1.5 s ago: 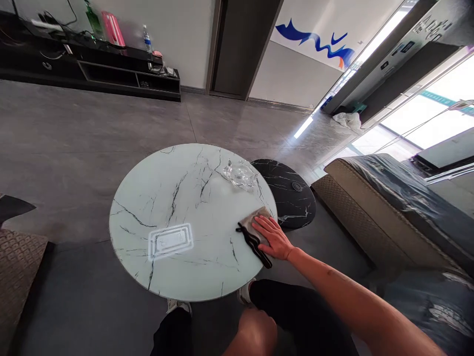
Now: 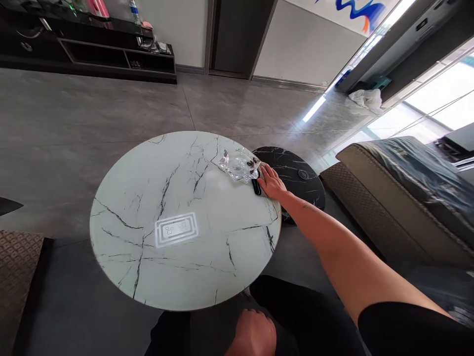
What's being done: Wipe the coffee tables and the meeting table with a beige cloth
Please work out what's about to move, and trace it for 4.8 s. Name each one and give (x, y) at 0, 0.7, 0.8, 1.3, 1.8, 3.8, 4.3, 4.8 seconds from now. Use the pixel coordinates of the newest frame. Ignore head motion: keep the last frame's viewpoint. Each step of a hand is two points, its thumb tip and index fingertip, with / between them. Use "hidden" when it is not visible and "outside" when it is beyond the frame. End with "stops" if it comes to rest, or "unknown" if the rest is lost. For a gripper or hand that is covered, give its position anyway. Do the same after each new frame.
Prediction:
beige cloth with black trim: (262, 181) (264, 215) (264, 215) (241, 216) (226, 213) (218, 204) (227, 235) (258, 232)
left hand: (266, 341)/(267, 334) outside/(270, 348) outside/(269, 346) outside/(269, 343) outside/(267, 332) outside/(270, 337) (270, 353)/(267, 334) (269, 350)/(267, 331)
right hand: (258, 178)/(262, 167) (257, 211)/(257, 195) (255, 212)/(255, 195) (217, 223)/(219, 202) (209, 221)/(212, 199) (197, 210)/(202, 190) (206, 257)/(209, 221) (241, 244)/(244, 216)

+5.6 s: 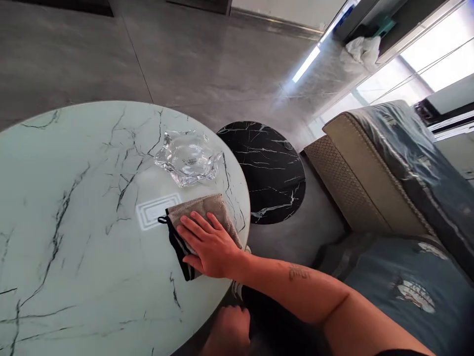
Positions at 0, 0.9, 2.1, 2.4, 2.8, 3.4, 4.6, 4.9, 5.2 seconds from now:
beige cloth with black trim: (201, 232) (241, 187) (305, 194) (304, 191) (307, 189) (300, 198) (266, 199) (303, 184) (289, 192)
left hand: (246, 344)/(245, 326) (297, 315)/(292, 293) (270, 254)/(264, 228) (270, 254)/(262, 230) (269, 257)/(258, 231) (266, 288)/(261, 256) (277, 298)/(275, 264) (272, 297)/(270, 264) (279, 302)/(276, 268)
right hand: (185, 259)/(179, 227) (237, 197)/(232, 181) (306, 195)/(297, 186) (296, 199)/(286, 193) (301, 191)/(293, 187) (293, 199)/(282, 193) (252, 209)/(251, 187) (290, 180)/(296, 169) (275, 196)/(279, 180)

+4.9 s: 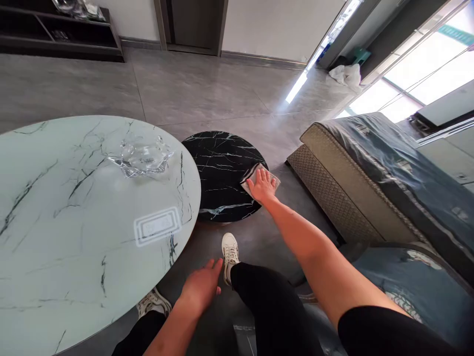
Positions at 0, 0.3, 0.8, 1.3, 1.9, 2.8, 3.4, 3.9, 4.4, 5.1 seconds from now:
beige cloth with black trim: (260, 184) (244, 190) (230, 200) (221, 194) (201, 140) (258, 172) (200, 155) (221, 138) (265, 178) (203, 138)
left hand: (213, 293)/(221, 261) (219, 298)/(226, 265) (218, 302)/(224, 269) (215, 301)/(220, 269) (211, 295)/(218, 268) (210, 304)/(220, 277) (214, 295)/(223, 274) (211, 283)/(216, 268) (212, 299)/(217, 274) (212, 292)/(216, 279)
right hand: (246, 180)/(255, 171) (230, 193)/(236, 180) (215, 204)/(221, 187) (210, 203)/(206, 185) (188, 143)/(191, 131) (247, 163)/(258, 158) (192, 162)/(186, 151) (209, 133)/(218, 131) (261, 169)/(269, 173) (193, 141)/(192, 132)

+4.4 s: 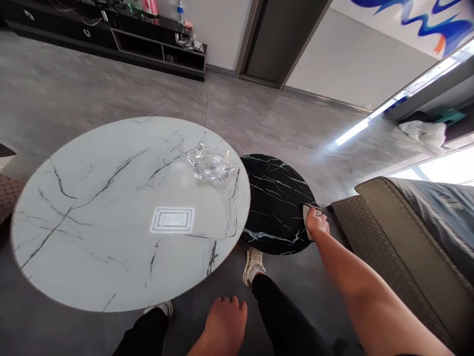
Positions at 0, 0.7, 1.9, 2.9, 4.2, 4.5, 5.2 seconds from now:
beige cloth with black trim: (313, 219) (259, 159) (261, 222) (309, 225) (256, 248) (257, 264) (303, 229)
left hand: (237, 334)/(243, 305) (236, 324)/(238, 309) (230, 336)/(243, 314) (234, 345)/(246, 317) (227, 352)/(244, 319) (229, 350)/(245, 318) outside/(242, 329)
right hand: (313, 208)/(318, 215) (250, 159)/(251, 151) (242, 230)/(242, 211) (307, 221)/(313, 213) (250, 228)/(234, 230) (278, 259)/(257, 253) (306, 226)/(297, 211)

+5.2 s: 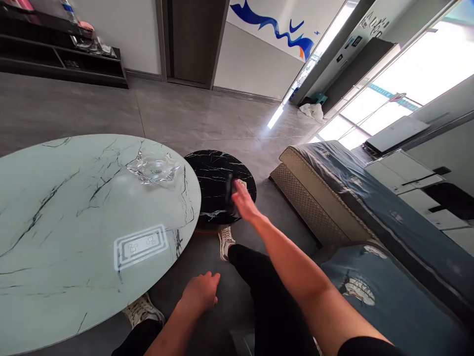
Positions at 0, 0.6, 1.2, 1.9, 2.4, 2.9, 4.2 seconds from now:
beige cloth with black trim: (235, 195) (224, 202) (227, 191) (212, 194) (218, 208) (250, 193) (228, 217)
right hand: (233, 191)/(231, 184) (217, 204)/(219, 191) (217, 189)/(222, 180) (201, 196)/(201, 185) (211, 212)/(211, 199) (244, 190)/(248, 183) (222, 206)/(205, 214)

